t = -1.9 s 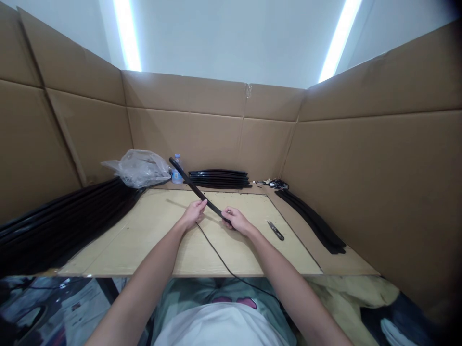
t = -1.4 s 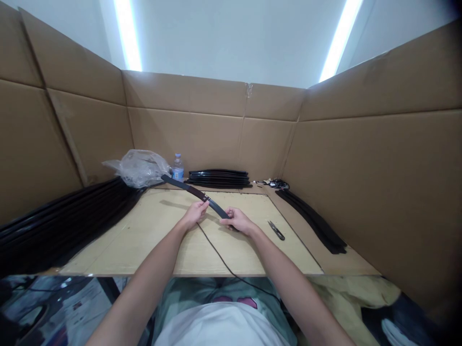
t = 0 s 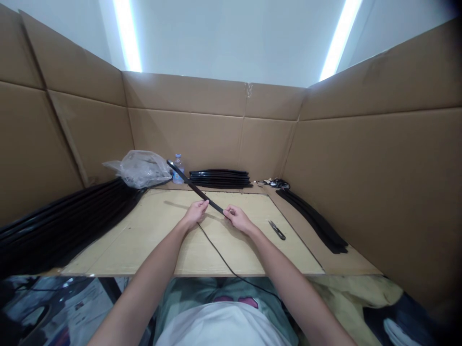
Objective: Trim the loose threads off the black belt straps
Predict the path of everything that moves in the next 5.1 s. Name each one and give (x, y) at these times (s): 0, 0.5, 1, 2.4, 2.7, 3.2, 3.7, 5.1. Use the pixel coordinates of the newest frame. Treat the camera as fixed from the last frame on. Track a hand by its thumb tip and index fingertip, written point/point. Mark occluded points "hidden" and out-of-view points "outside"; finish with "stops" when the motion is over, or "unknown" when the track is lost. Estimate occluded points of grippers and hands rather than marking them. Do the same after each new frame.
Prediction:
curved black strap: (199, 192) (198, 193) (200, 197) (219, 205) (219, 206) (221, 206) (221, 204) (213, 200)
thin dark cord: (227, 263) (227, 263) (228, 264) (237, 237) (250, 259) stops
left hand: (210, 201)/(204, 209) (211, 202)/(205, 210) (210, 201)/(204, 210) (271, 258)/(269, 254) (335, 304)/(322, 295) (360, 326)/(356, 322) (245, 215)/(250, 212) (225, 212)/(223, 207)
right hand: (223, 212)/(223, 214) (220, 219)/(225, 217) (223, 212)/(223, 215) (227, 213)/(225, 206) (229, 214)/(225, 207) (225, 212)/(225, 207) (227, 212)/(227, 207) (226, 212)/(222, 203)

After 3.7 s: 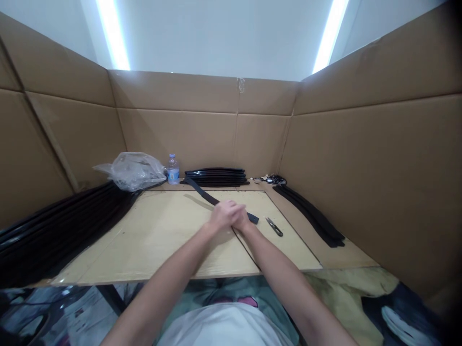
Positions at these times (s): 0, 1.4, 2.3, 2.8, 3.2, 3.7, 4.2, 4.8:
curved black strap: (217, 203) (209, 200) (212, 199) (210, 198) (202, 192) (196, 192) (198, 191) (202, 197)
thin dark cord: (249, 256) (246, 256) (242, 260) (238, 261) (232, 260) (230, 260) (227, 256) (225, 256)
left hand: (242, 214)/(247, 210) (221, 211)/(220, 207) (220, 208)/(217, 209) (219, 205)/(217, 206) (210, 201)/(207, 204) (208, 200)/(204, 205) (208, 200)/(205, 206) (206, 197)/(203, 204)
right hand: (223, 211)/(224, 206) (222, 211)/(218, 202) (221, 209)/(222, 204) (219, 210)/(220, 205) (222, 213)/(223, 216) (220, 211)/(221, 217) (217, 219)/(224, 215) (219, 213)/(219, 210)

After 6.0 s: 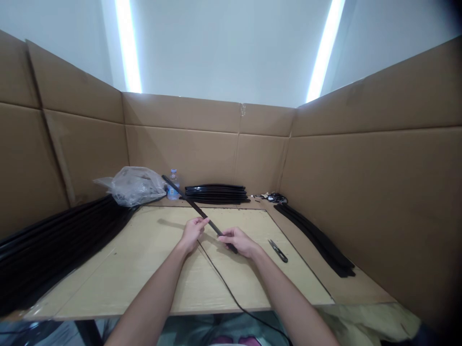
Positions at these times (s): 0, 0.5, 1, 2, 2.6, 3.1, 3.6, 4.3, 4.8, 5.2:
curved black strap: (201, 213) (203, 213) (204, 216) (201, 214) (202, 216) (211, 220) (217, 221) (219, 219) stops
thin dark cord: (226, 285) (227, 285) (230, 292) hidden (228, 289) (231, 291) (235, 293) (238, 294) stops
right hand: (218, 240)/(221, 240) (222, 228)/(226, 234) (220, 239)/(222, 239) (220, 245)/(222, 239) (222, 232)/(223, 234) (222, 249)/(221, 240) (220, 233)/(222, 233) (224, 222)/(222, 229) stops

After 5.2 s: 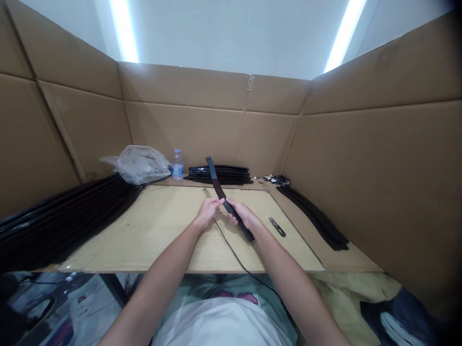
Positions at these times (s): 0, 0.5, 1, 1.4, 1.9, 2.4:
curved black strap: (223, 198) (219, 196) (217, 195) (215, 196) stops
right hand: (227, 199)/(226, 208) (226, 202)/(224, 210) (227, 202)/(222, 213) (225, 204)/(222, 214) (225, 204)/(223, 213) (223, 208)/(224, 215)

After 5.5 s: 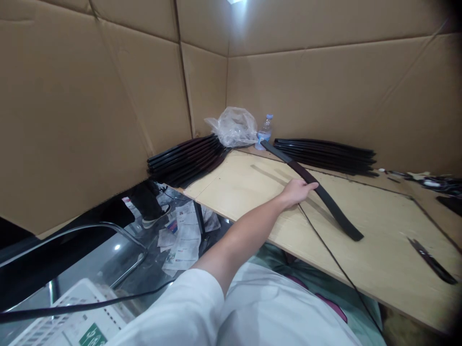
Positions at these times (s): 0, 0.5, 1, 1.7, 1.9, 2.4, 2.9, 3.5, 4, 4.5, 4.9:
curved black strap: (308, 178) (310, 179) (323, 180) (356, 213) (350, 229) (355, 235) (360, 240) (361, 242) (356, 242) (343, 219) (333, 222)
thin dark cord: (336, 261) (335, 262) (338, 258) (346, 266) hidden hidden hidden hidden hidden (330, 256) (313, 255)
left hand: (319, 185)/(317, 191) (320, 185)/(316, 192) (333, 185)/(315, 191) (376, 236)/(356, 248) (373, 253)/(364, 259) (370, 258)/(362, 268) (374, 253)/(354, 266) (374, 256)/(363, 270) (367, 254)/(355, 269) (355, 235)/(345, 245) (330, 217)/(323, 231)

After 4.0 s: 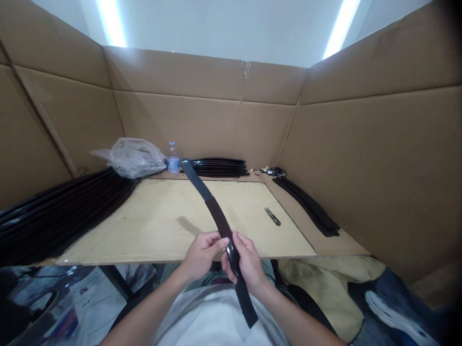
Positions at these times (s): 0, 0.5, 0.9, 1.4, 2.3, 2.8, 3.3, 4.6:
curved black strap: (226, 233) (218, 219) (217, 224) (217, 224) (213, 219) (215, 218) (216, 223) (215, 218)
left hand: (229, 239)/(229, 252) (222, 229)/(222, 238) (216, 221)/(216, 232) (216, 222)/(212, 233) (216, 222)/(212, 232) (217, 222)/(214, 235) (216, 221)/(214, 236) (221, 227)/(218, 237)
right hand: (235, 231)/(227, 246) (233, 229)/(217, 245) (228, 233)/(221, 239) (223, 245)/(227, 237) (223, 240)/(221, 229) (222, 236)/(218, 232) (225, 230)/(220, 239) (225, 231)/(226, 230)

